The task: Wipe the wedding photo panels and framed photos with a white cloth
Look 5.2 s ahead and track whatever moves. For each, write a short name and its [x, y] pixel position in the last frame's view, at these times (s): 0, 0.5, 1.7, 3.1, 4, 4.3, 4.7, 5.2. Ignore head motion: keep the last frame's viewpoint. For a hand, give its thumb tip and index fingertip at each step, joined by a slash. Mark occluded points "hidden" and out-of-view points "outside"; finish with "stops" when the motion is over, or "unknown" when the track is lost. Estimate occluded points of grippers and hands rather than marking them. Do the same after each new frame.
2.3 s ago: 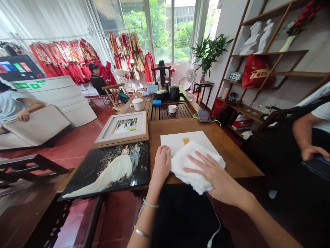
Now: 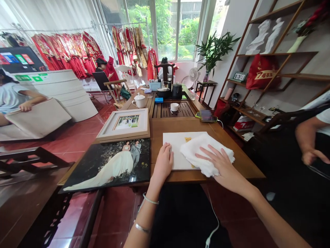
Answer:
white cloth: [206, 154] [200, 139] [195, 135] [193, 141] [190, 134] [187, 139] [197, 161] [183, 138]
white-backed wedding portrait panel: [184, 152] [193, 153] [193, 151] [189, 159] [192, 153] [189, 159] [190, 139] [198, 154]
left hand: [172, 152]/[174, 146] [171, 152]/[174, 148] [171, 152]/[174, 147] [171, 152]/[173, 147] [171, 152]/[174, 147] [169, 149]/[169, 141] [172, 150]/[172, 144] [172, 150]/[168, 139]
right hand: [218, 172]/[196, 156] [208, 152]/[192, 139] [196, 146]/[186, 136] [193, 155]/[182, 142] [187, 144]/[179, 134] [187, 152]/[176, 140] [208, 179]/[184, 166] [181, 150]/[172, 139]

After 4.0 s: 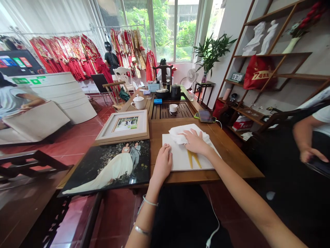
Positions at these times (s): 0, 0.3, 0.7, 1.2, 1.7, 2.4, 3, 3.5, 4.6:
white cloth: [189, 135] [186, 139] [197, 161] [183, 139] [193, 162] [213, 149] stops
white-backed wedding portrait panel: [191, 154] [188, 160] [189, 140] [198, 155] [194, 139] [189, 150] [183, 149] [170, 145] [130, 169]
left hand: [171, 153]/[173, 148] [169, 150]/[169, 142] [171, 151]/[172, 145] [171, 151]/[167, 140] [169, 149]/[167, 141] [170, 147]/[163, 140] [161, 147]/[162, 144] [165, 139]/[164, 136] [111, 176]/[113, 170]
right hand: [186, 145]/[179, 135] [186, 153]/[175, 141] [207, 179]/[184, 167] [180, 150]/[171, 140] [203, 180]/[179, 169] [220, 166]/[207, 148] [207, 163]/[203, 146] [188, 166]/[178, 150] [174, 165]/[171, 160]

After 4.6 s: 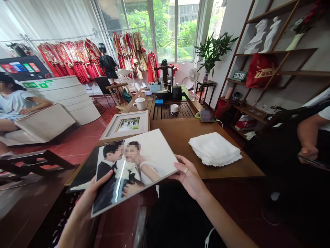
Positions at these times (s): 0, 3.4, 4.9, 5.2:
white cloth: [214, 149] [239, 141] [225, 148] [225, 149]
white-backed wedding portrait panel: [133, 167] [115, 163] stops
framed green garden wedding photo: [128, 125] [164, 123] [188, 144] [187, 144]
left hand: [115, 174]/[116, 168] [143, 129]/[143, 135] [169, 150]/[166, 151] [168, 152]/[163, 146]
right hand: [174, 163]/[172, 159] [239, 147]/[241, 142] [239, 148]/[235, 143] [238, 148]/[235, 143]

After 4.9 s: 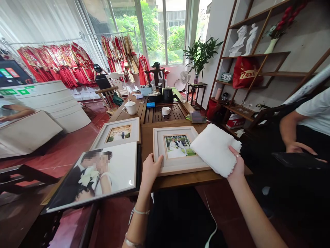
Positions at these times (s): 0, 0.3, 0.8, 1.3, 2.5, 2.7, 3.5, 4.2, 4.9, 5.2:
white cloth: [216, 149] [215, 150] [216, 153] [219, 158] [216, 151] [217, 150] [218, 150] [190, 144] [201, 151] [191, 131]
left hand: [161, 155]/[158, 156] [159, 157]/[155, 151] [159, 162]/[155, 152] [160, 164]/[155, 155] [159, 160]/[154, 151] stops
right hand: [228, 148]/[225, 143] [227, 148]/[224, 143] [226, 151]/[223, 146] [229, 157]/[226, 151] [227, 150]/[224, 145] [229, 150]/[225, 144] [230, 149]/[226, 144] [190, 152]/[179, 142] [209, 165]/[190, 155] [192, 140]/[184, 130]

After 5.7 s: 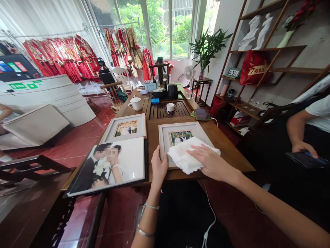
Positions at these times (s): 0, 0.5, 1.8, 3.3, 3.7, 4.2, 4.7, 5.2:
white cloth: [193, 154] [188, 128] [196, 127] [202, 144] [208, 143] [190, 132] [209, 152] [189, 124]
left hand: [165, 153]/[160, 145] [165, 154]/[161, 145] [164, 147]/[165, 139] stops
right hand: [204, 166]/[186, 157] [182, 132]/[179, 124] [199, 135]/[188, 127] [211, 157]/[192, 148] [219, 155]/[200, 144] [193, 140]/[180, 134] [221, 162]/[198, 153] [190, 131]/[179, 124]

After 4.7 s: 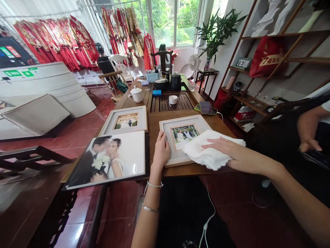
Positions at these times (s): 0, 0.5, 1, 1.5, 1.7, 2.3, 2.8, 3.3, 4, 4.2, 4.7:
white cloth: [212, 149] [192, 118] [203, 151] [190, 122] [179, 126] [197, 155] [206, 127] [204, 127] [205, 130] [200, 119] [202, 144]
right hand: [225, 159]/[202, 149] [193, 126]/[181, 118] [218, 162]/[192, 154] [189, 129]/[180, 119] [181, 134]/[168, 126] [212, 166]/[184, 160] [212, 138]/[197, 130] [208, 139]/[195, 131] [207, 140]/[197, 131] [199, 128]/[192, 118] [210, 156]/[189, 146]

